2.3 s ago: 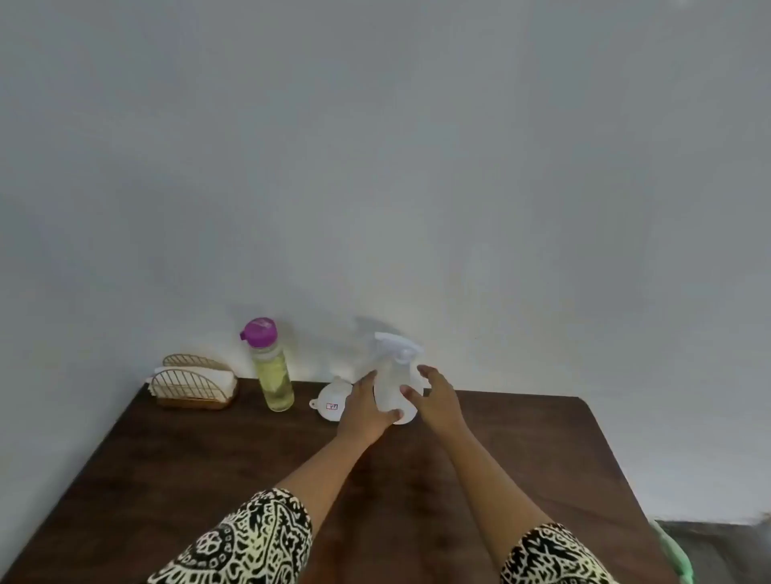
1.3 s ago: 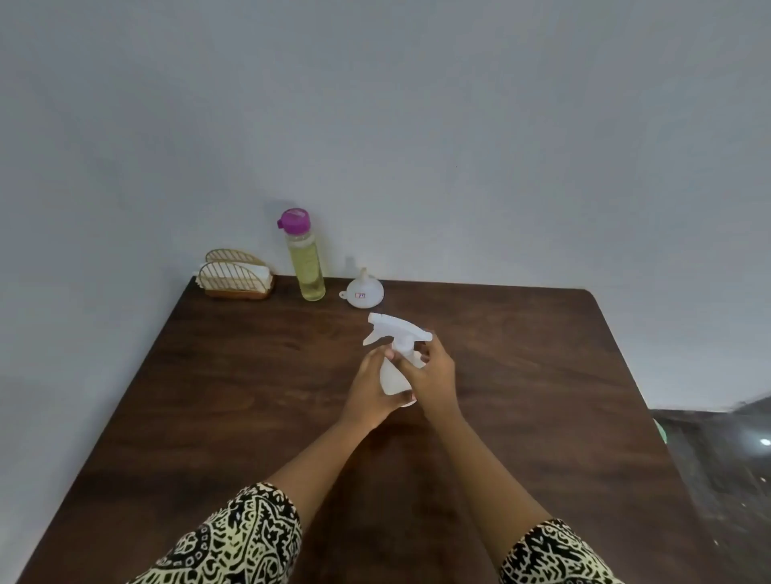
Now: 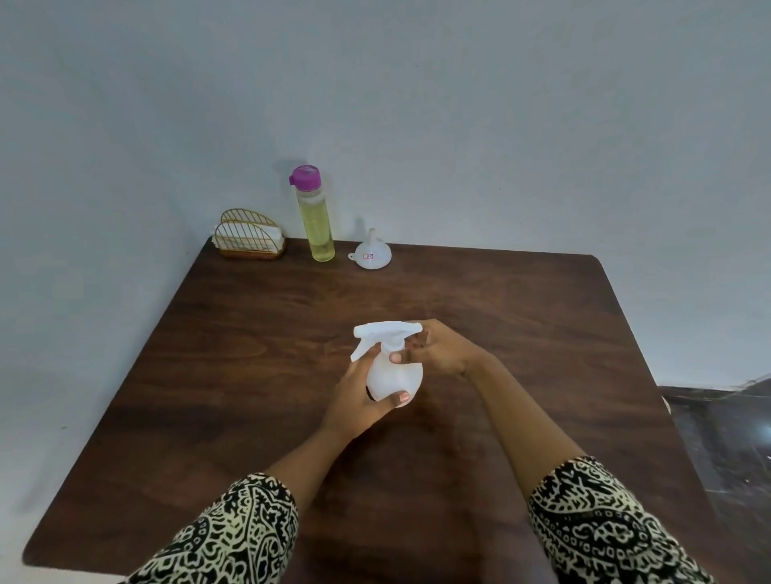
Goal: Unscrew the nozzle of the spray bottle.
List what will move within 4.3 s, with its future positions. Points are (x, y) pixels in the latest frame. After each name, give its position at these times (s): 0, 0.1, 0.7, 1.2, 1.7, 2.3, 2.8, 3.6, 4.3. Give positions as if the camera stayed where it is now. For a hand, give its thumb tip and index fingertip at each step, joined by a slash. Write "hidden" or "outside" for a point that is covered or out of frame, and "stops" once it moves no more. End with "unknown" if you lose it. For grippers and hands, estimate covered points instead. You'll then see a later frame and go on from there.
right hand: (389, 354)/(380, 340) (389, 359)/(381, 342) (383, 351)/(381, 341) (381, 349)/(403, 339) (378, 359)/(399, 332) (378, 357)/(401, 327) (379, 357)/(398, 331) (387, 349)/(390, 332) (386, 350)/(397, 329)

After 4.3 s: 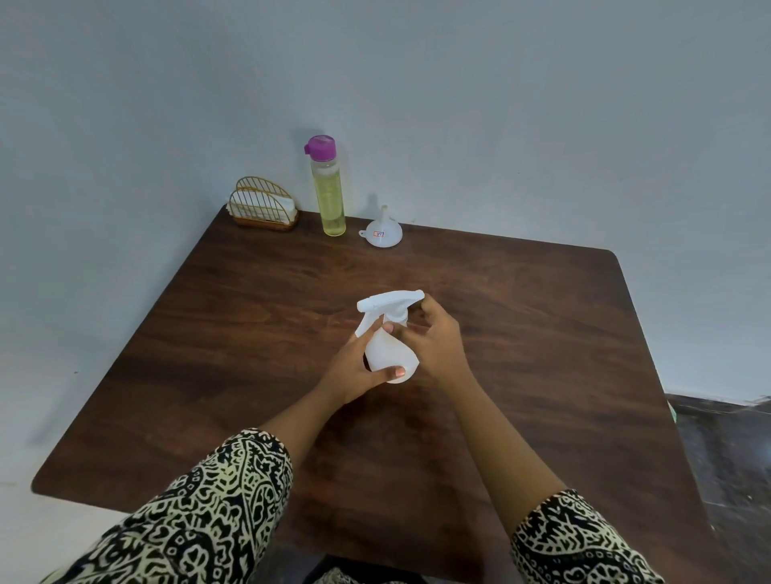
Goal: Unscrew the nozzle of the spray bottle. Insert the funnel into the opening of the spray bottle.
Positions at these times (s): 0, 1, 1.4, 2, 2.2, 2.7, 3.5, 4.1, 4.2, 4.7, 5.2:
white spray bottle body: (390, 355) (394, 350) (395, 352) (397, 353) (397, 353) (397, 350) (397, 351) (396, 350) (396, 348) (394, 343) (391, 337)
white spray nozzle with tube: (390, 303) (403, 232) (413, 174) (421, 102) (436, 95) (452, 150) (463, 322) (467, 336) (466, 335) (459, 338) (459, 338)
left hand: (407, 367)/(388, 323) (405, 368)/(386, 320) (407, 372)/(388, 318) (407, 373)/(390, 321) (408, 374)/(391, 322) (406, 372)/(387, 319) (409, 372)/(382, 323) (406, 370)/(381, 322) (406, 368)/(379, 320) (409, 373)/(378, 308) (397, 365)/(382, 319)
right hand: (386, 322)/(398, 303) (396, 264)/(417, 238) (404, 210)/(437, 199) (413, 142)/(443, 130) (427, 133)/(455, 127) (442, 178)/(461, 172) (458, 338)/(465, 341) (468, 353)/(477, 354) (464, 349)/(478, 350) (420, 261)/(435, 248) (387, 218)/(389, 199)

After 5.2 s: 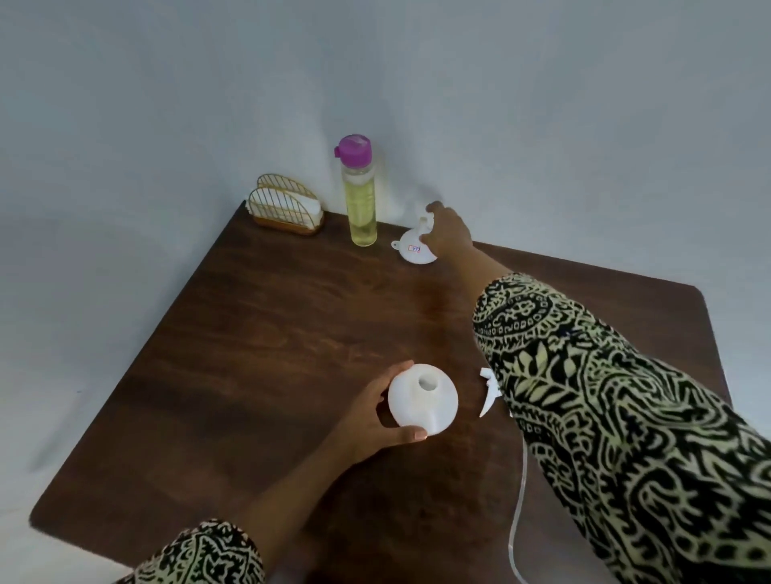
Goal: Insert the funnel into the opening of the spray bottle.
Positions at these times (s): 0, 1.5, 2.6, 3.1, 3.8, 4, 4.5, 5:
white plastic funnel: (417, 244) (444, 323) (451, 352) (448, 356) (441, 357) (441, 351) (436, 368) (436, 369)
left hand: (427, 432)/(413, 367) (411, 305)/(420, 304) (413, 384)/(410, 348) (399, 368)/(409, 342) (387, 345)/(408, 333) (386, 339)/(406, 327) (389, 359)/(405, 346) (393, 352)/(406, 345)
right hand: (426, 234)/(430, 210) (504, 338)/(484, 334) (486, 344)/(481, 333) (472, 364)/(475, 356) (487, 350)/(477, 359) (484, 344)/(479, 357) (474, 367)/(470, 380) (478, 364)/(468, 380)

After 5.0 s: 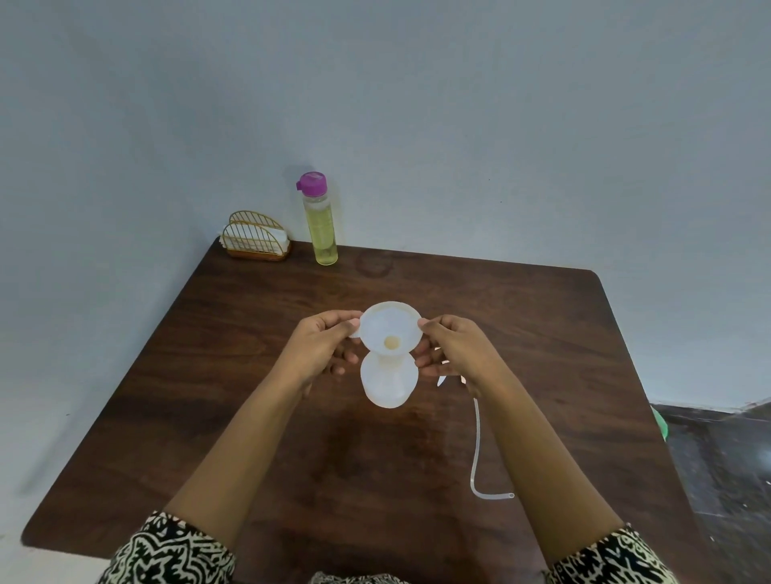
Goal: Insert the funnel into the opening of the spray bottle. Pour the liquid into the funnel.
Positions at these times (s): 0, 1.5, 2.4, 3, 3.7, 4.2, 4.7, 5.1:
clear bottle of yellow liquid: (320, 230) (320, 230) (320, 225) (295, 269) (281, 357) (284, 360) (288, 366) (287, 356)
purple bottle cap: (312, 184) (312, 184) (310, 186) (274, 198) (238, 272) (271, 289) (272, 291) (267, 287)
left hand: (356, 319)/(366, 315) (327, 283)/(333, 286) (335, 209)/(315, 204) (312, 254)/(299, 234) (297, 318)/(296, 301) (316, 340)/(298, 304) (321, 340)/(308, 311) (318, 332)/(300, 305)
right hand: (420, 318)/(416, 334) (411, 275)/(414, 283) (309, 198)/(311, 175) (258, 219)/(264, 204) (213, 298)/(203, 287) (248, 297)/(262, 267) (288, 312)/(253, 283) (231, 287)/(288, 264)

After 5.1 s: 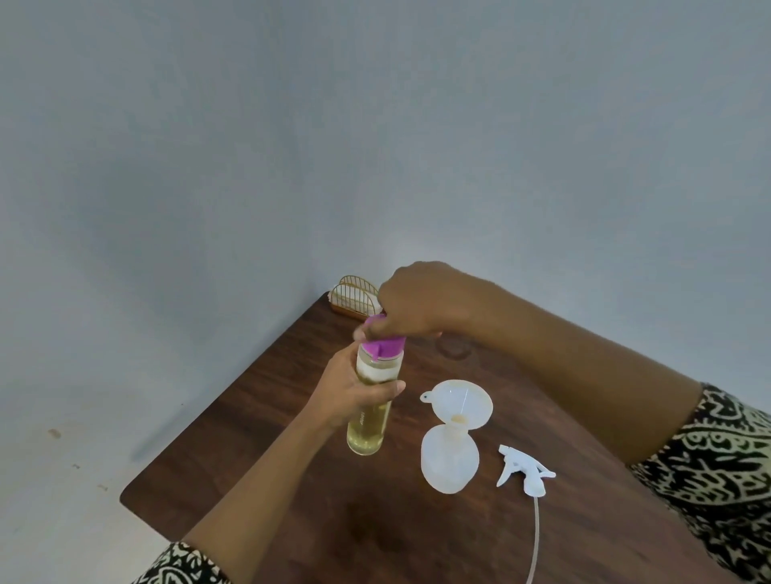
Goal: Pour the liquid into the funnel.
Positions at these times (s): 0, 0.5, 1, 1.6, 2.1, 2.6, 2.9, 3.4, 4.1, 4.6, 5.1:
clear bottle of yellow liquid: (373, 402) (381, 398) (382, 404) (328, 395) (274, 406) (284, 378) (339, 378) (523, 415) (549, 451) (542, 453) (543, 443)
purple bottle cap: (383, 340) (398, 332) (392, 338) (359, 290) (353, 425) stops
left hand: (406, 388)/(394, 362) (414, 384)/(401, 361) (413, 389)/(399, 364) (356, 392)/(341, 369) (301, 408)/(290, 386) (323, 376)/(304, 346) (375, 385)/(363, 339) (422, 370)/(417, 364) (435, 394)/(432, 397) stops
right hand: (357, 332)/(401, 326) (384, 332)/(395, 309) (372, 347)/(399, 335) (341, 301)/(365, 273) (341, 443)/(357, 407) (292, 428)/(310, 355) (318, 410)/(343, 346) (487, 441)/(515, 394) (522, 466)/(535, 414) (520, 468)/(521, 406) (532, 461)/(522, 399)

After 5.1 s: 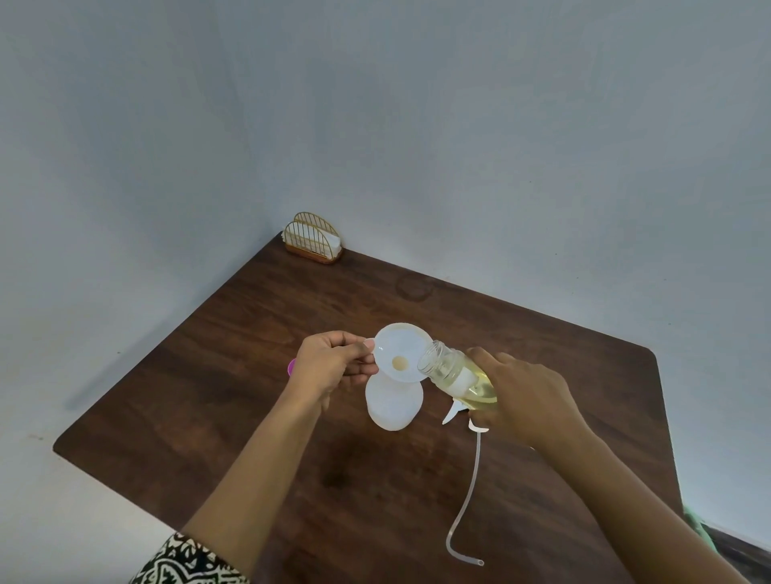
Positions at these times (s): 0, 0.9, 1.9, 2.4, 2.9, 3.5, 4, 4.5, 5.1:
right hand: (468, 404)/(463, 342) (474, 406)/(464, 347) (476, 409)/(467, 348) (479, 411)/(467, 350) (481, 415)/(469, 353) stops

